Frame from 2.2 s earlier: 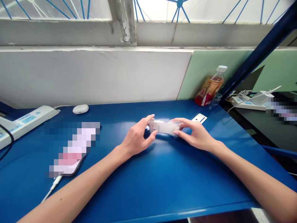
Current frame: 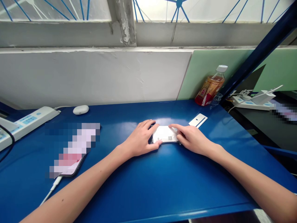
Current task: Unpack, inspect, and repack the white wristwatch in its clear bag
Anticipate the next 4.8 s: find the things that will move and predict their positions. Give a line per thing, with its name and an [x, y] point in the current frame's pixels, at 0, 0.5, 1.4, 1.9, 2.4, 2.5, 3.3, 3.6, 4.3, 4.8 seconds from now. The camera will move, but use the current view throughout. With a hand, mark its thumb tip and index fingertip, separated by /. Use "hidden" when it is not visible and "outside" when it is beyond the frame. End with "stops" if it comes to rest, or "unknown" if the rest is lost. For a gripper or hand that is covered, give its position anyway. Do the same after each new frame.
right hand: [178, 134]/[169, 127] [179, 134]/[168, 128] [179, 134]/[174, 131] [178, 134]/[174, 132] [179, 133]/[175, 132] [178, 134]/[174, 132] [175, 130]/[172, 132] [175, 132]/[171, 134] [174, 135]/[171, 134] [175, 134]/[173, 132]

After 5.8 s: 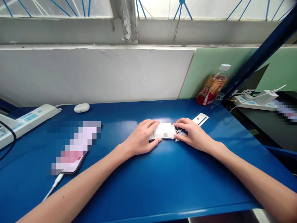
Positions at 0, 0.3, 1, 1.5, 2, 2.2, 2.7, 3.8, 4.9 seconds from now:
clear plastic bag with white card insert: [164, 131] [164, 130] [164, 131] [164, 131] [162, 133] [163, 133] [153, 129] stops
white wristwatch: hidden hidden [178, 130] [188, 126] [202, 114] [197, 121] [183, 117] [166, 111] [170, 110]
left hand: [160, 139]/[162, 124] [160, 139]/[162, 124] [160, 139]/[162, 124] [159, 140]/[161, 126] [158, 142]/[160, 127] [160, 143]/[161, 124] [182, 144]/[183, 149] [171, 126]/[178, 136] [172, 128]/[175, 131]
right hand: [175, 134]/[172, 128] [176, 134]/[176, 130] [177, 137]/[173, 127] [185, 130]/[183, 125] [206, 103]/[201, 115] [195, 107]/[196, 121] [186, 108]/[175, 115] [170, 99]/[149, 110] [170, 100]/[164, 104]

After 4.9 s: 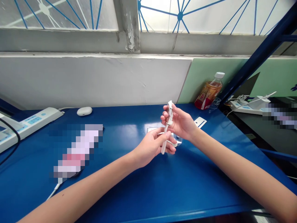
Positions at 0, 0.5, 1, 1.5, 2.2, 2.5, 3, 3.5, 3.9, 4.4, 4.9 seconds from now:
white wristwatch: [170, 114] [169, 114] [169, 114] [168, 114] [168, 116] [168, 117] [170, 117] [172, 115] [169, 120] [165, 122] [165, 117]
left hand: [173, 131]/[175, 134] [178, 136]/[182, 143] [176, 139]/[181, 140] [175, 138]/[182, 140] [179, 143]/[181, 141] [178, 142]/[181, 141] [176, 142]/[179, 140] [165, 123]/[173, 122] [175, 134]/[175, 134] [175, 132]/[177, 137] [168, 123]/[169, 127]
right hand: [170, 104]/[164, 109] [164, 113]/[154, 109] [171, 103]/[154, 109] [172, 106]/[154, 109] [169, 109]/[154, 113] [174, 101]/[153, 113] [172, 108]/[155, 109] [174, 102]/[171, 106] [166, 107]/[158, 112] [173, 99]/[157, 109] [171, 102]/[161, 106]

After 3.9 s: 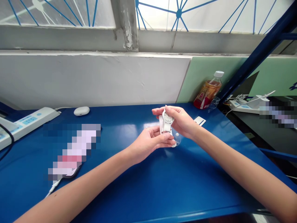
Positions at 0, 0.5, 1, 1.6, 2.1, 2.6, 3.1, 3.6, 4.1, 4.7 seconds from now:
clear plastic bag with white card insert: [171, 140] [171, 140] [171, 140] [171, 140] [164, 139] [162, 133] stops
white wristwatch: [168, 120] [164, 122] [164, 116] [167, 129] [171, 130] [178, 128] [171, 132] [169, 133] [170, 132] hidden
left hand: [173, 134]/[174, 134] [174, 132]/[176, 137] [166, 123]/[168, 127] [159, 133]/[166, 125] [166, 144]/[168, 125] [161, 139]/[162, 126] [161, 142]/[161, 128] stops
right hand: [164, 106]/[157, 112] [172, 99]/[155, 109] [170, 101]/[160, 105] [174, 124]/[167, 126] [178, 127]/[175, 126] [184, 122]/[181, 123] [175, 130]/[174, 129] [174, 137]/[168, 134] [179, 132]/[171, 129] [175, 143]/[167, 122]

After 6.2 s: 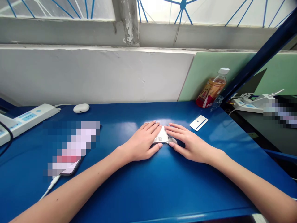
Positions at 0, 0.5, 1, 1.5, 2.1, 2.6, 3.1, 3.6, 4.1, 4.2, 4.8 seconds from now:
clear plastic bag with white card insert: [161, 136] [161, 136] [162, 135] [166, 137] [173, 135] [171, 143] [167, 141] stops
white wristwatch: hidden hidden hidden hidden [177, 130] [171, 135] [167, 134] stops
left hand: [162, 145]/[164, 127] [162, 145]/[163, 127] [162, 143]/[164, 127] [164, 146]/[170, 130] [156, 133]/[160, 118] [167, 162]/[169, 127] [165, 158]/[164, 127] [166, 157]/[165, 126] stops
right hand: [171, 145]/[161, 132] [173, 146]/[161, 134] [173, 139]/[164, 132] [177, 133]/[170, 131] [184, 123]/[182, 125] [176, 126]/[172, 126] [175, 154]/[169, 125] [176, 159]/[169, 124] [176, 159]/[169, 124] [175, 158]/[168, 124] [173, 157]/[168, 125]

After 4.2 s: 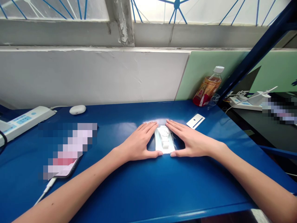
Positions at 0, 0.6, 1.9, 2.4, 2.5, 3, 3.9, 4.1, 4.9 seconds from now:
clear plastic bag with white card insert: [164, 140] [164, 140] [162, 134] [161, 134] [162, 134] [161, 135] [161, 134] [161, 134] [162, 130]
left hand: [163, 156]/[162, 126] [162, 155]/[161, 126] [155, 139]/[157, 124] [160, 145]/[158, 126] [160, 145]/[158, 126] [158, 147]/[156, 125] [157, 146]/[153, 125] [157, 146]/[153, 125] [152, 134]/[155, 126]
right hand: [173, 157]/[165, 124] [171, 156]/[165, 124] [172, 136]/[169, 124] [172, 140]/[167, 125] [172, 141]/[166, 124] [173, 143]/[168, 124] [173, 145]/[169, 125] [174, 145]/[169, 124] [175, 135]/[168, 132]

